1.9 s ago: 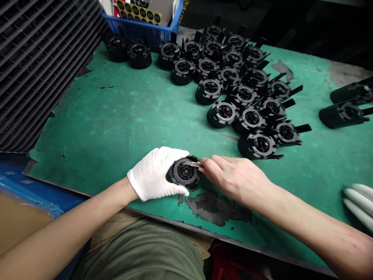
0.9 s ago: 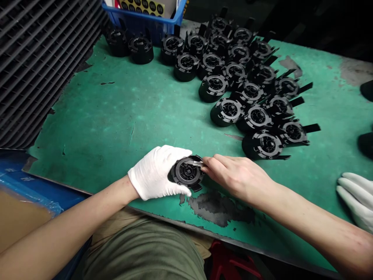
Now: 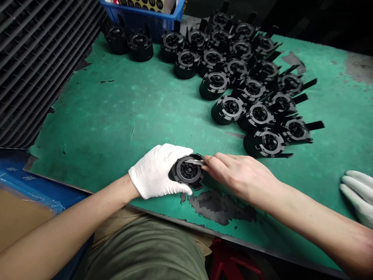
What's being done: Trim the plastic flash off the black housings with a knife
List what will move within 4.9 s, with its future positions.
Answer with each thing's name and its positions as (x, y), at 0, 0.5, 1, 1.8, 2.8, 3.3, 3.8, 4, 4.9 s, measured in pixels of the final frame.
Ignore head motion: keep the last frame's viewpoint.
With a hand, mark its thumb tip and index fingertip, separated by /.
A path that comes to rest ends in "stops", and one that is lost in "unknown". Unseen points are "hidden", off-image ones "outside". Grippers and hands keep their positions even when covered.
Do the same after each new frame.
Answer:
round black plastic housing: (189, 171) (189, 171) (189, 171) (189, 171) (189, 170) (194, 182) (196, 186) stops
small metal trimming knife: (199, 162) (198, 162) (198, 163) (198, 162) (209, 156) (213, 185) (208, 198) (207, 197) (203, 197)
left hand: (193, 194)/(193, 153) (193, 195)/(193, 153) (194, 196)/(193, 154) (194, 195)/(194, 153) (195, 196)/(193, 153) (191, 207)/(176, 187) (193, 210)/(205, 170) (194, 207)/(203, 174) (199, 207)/(203, 176)
right hand: (206, 168)/(210, 167) (211, 166)/(211, 166) (209, 166)/(213, 167) (209, 166)/(211, 167) (215, 165)/(216, 161) (221, 195)/(220, 191) (216, 208)/(215, 203) (213, 206)/(215, 207) (213, 210)/(214, 214)

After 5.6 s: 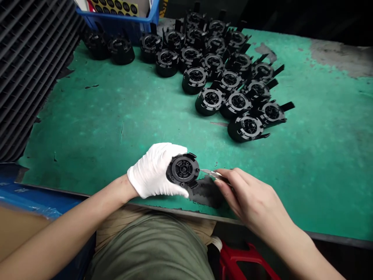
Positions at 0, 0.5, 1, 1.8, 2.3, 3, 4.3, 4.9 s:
round black plastic housing: (184, 170) (180, 162) (178, 159) (176, 161) (176, 161) (176, 169) stops
small metal trimming knife: (213, 174) (202, 161) (210, 158) (191, 159) (192, 162) (194, 169) (192, 166) (191, 166)
left hand: (190, 200)/(186, 152) (182, 179)/(189, 143) (172, 169)/(189, 138) (184, 177)/(189, 140) (184, 177)/(188, 141) (192, 188)/(179, 156) (194, 188)/(181, 161) (194, 187)/(181, 160)
right hand: (217, 183)/(216, 176) (208, 164)/(208, 158) (216, 159)/(212, 152) (200, 157)/(199, 156) (202, 162)/(199, 158) (200, 177)/(200, 168) (199, 175)/(199, 166) (203, 174)/(200, 165)

